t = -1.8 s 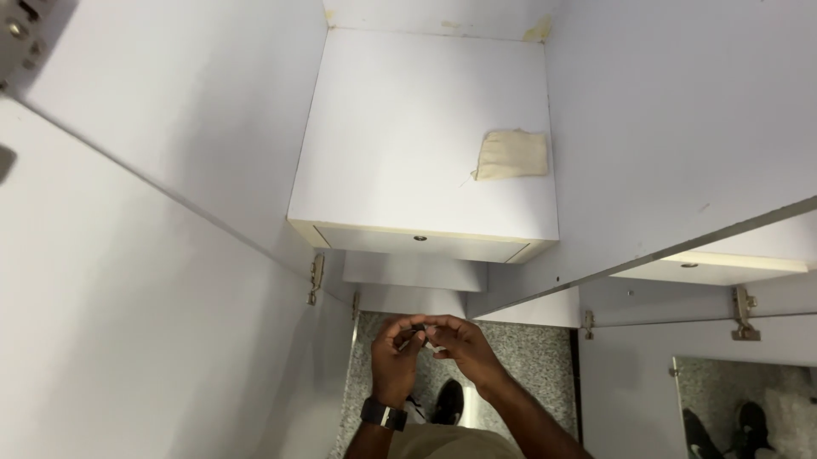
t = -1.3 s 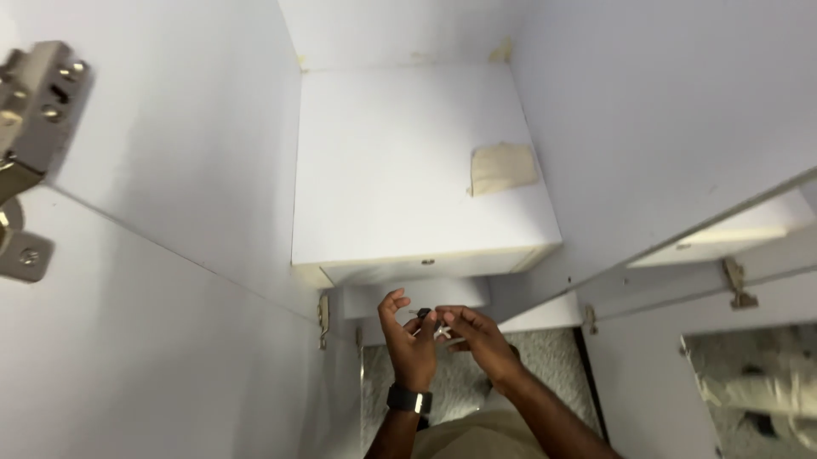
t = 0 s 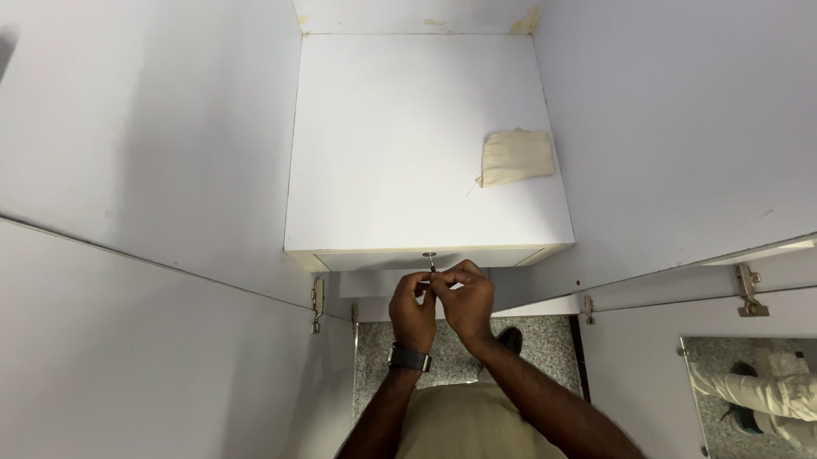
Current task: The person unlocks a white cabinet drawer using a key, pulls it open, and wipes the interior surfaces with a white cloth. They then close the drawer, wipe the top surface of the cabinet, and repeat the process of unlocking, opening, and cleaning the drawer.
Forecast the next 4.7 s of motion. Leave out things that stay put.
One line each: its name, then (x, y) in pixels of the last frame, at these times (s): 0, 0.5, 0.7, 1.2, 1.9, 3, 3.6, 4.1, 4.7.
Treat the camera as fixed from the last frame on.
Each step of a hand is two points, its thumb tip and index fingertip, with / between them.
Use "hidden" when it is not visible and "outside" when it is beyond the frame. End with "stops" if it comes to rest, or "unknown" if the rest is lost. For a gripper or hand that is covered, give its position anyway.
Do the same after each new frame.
bunch of keys: (433, 270) (448, 277) (448, 278) (443, 277) (445, 283) (508, 329) stops
white cabinet drawer: (429, 260) (429, 260) (429, 260) (429, 260) (429, 260) (445, 254) (460, 274) (464, 263) (462, 248)
left hand: (433, 284)/(430, 275) (435, 279)/(431, 278) (436, 277)/(433, 275) (429, 273)/(426, 268) (403, 254)/(416, 255) (330, 253)/(345, 249) (378, 297)/(354, 292) (438, 255)/(423, 267) (434, 257)/(421, 265)
right hand: (437, 277)/(437, 279) (437, 268)/(435, 266) (437, 266)/(438, 265) (431, 266)/(428, 278) (424, 270)/(432, 265) (557, 250)/(526, 250) (569, 317)/(555, 314) (516, 260)/(521, 258) (514, 272)/(517, 269)

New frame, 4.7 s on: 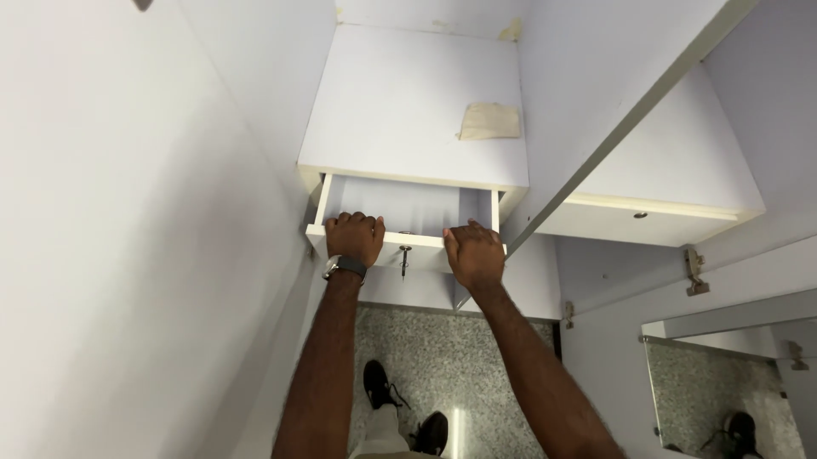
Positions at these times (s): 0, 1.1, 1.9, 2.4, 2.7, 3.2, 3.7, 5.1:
white cabinet drawer: (407, 219) (429, 285) (434, 313) (374, 287) stops
off-white cloth: (490, 121) (490, 121) (490, 121) (490, 121) (490, 121) (472, 118) (465, 165) (422, 221)
left hand: (379, 221)/(369, 232) (395, 330)/(381, 348) (396, 386)/(385, 407) (342, 380)/(329, 398) (334, 344)/(326, 342) (376, 221)/(371, 217) (391, 232)/(387, 219) (408, 257)/(410, 232)
right hand: (445, 234)/(452, 237) (476, 345)/(481, 353) (486, 406)/(492, 415) (424, 396)/(430, 393) (403, 303)/(409, 293) (442, 151)/(468, 128) (435, 190)/(458, 168) (429, 253)/(422, 228)

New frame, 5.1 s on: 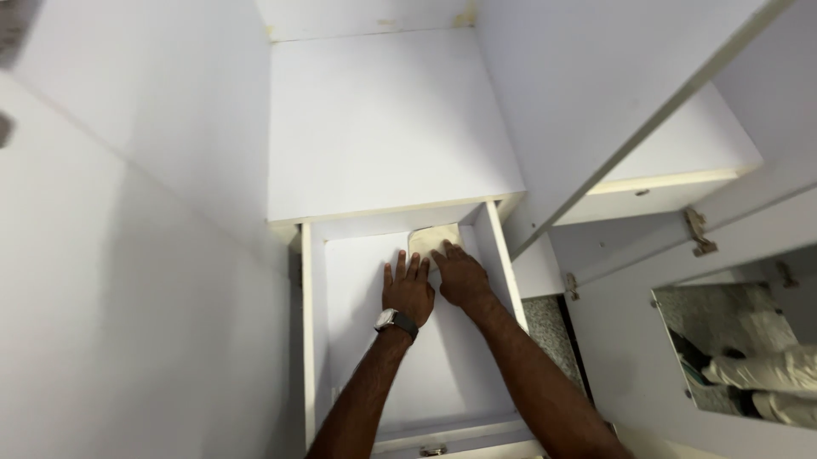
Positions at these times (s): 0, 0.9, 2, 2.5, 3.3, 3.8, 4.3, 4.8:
off-white cloth: (434, 245) (355, 302) (432, 275) (481, 307) (438, 429) (398, 419) (472, 328) (462, 255)
left hand: (428, 288)/(424, 259) (391, 326)/(372, 301) (432, 307)/(433, 275) (477, 336)/(473, 321) (438, 415)/(440, 396) (396, 402)/(398, 395) (458, 332)/(455, 323) (462, 272)/(455, 247)
right hand: (448, 277)/(435, 251) (388, 331)/(361, 305) (466, 294)/(452, 268) (492, 329)/(502, 329) (458, 417)/(465, 415) (417, 405)/(427, 383) (474, 347)/(472, 336) (469, 274)/(463, 256)

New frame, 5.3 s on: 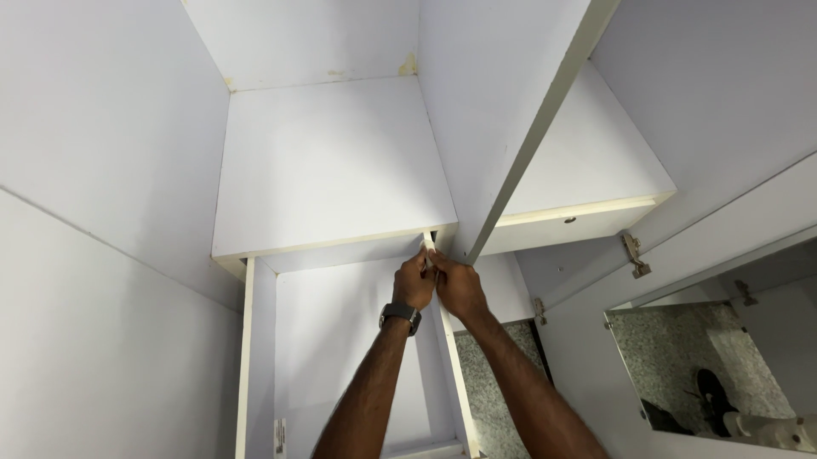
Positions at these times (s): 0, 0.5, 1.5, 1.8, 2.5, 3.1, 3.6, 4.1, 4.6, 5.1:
off-white cloth: (429, 252) (440, 363) (345, 449) (265, 424) (246, 326) (253, 321) (243, 418) outside outside outside
left hand: (432, 267)/(422, 244) (444, 385)/(435, 351) outside/(354, 454) (268, 452)/(269, 429) (255, 346)/(235, 321) (257, 337)/(245, 307) (244, 433)/(243, 407) outside outside outside
right hand: (438, 269)/(429, 251) (460, 390)/(442, 362) outside/(360, 457) (301, 456)/(291, 433) (268, 345)/(264, 331) (285, 348)/(241, 309) (291, 420)/(229, 406) outside outside outside

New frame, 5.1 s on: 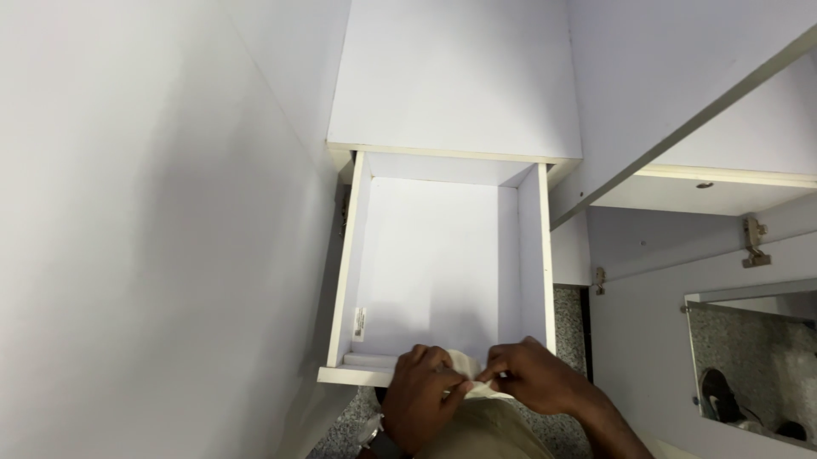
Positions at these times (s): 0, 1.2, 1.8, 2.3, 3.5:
off-white cloth: (470, 372) (407, 246) (402, 264) (463, 237) (400, 375)
left hand: (468, 388)/(459, 386) (411, 286)/(399, 255) (411, 309)/(397, 280) (451, 275)/(454, 256) (414, 376)/(396, 374)
right hand: (489, 387)/(479, 384) (438, 275)/(408, 253) (441, 283)/(402, 265) (479, 261)/(484, 254) (441, 384)/(421, 390)

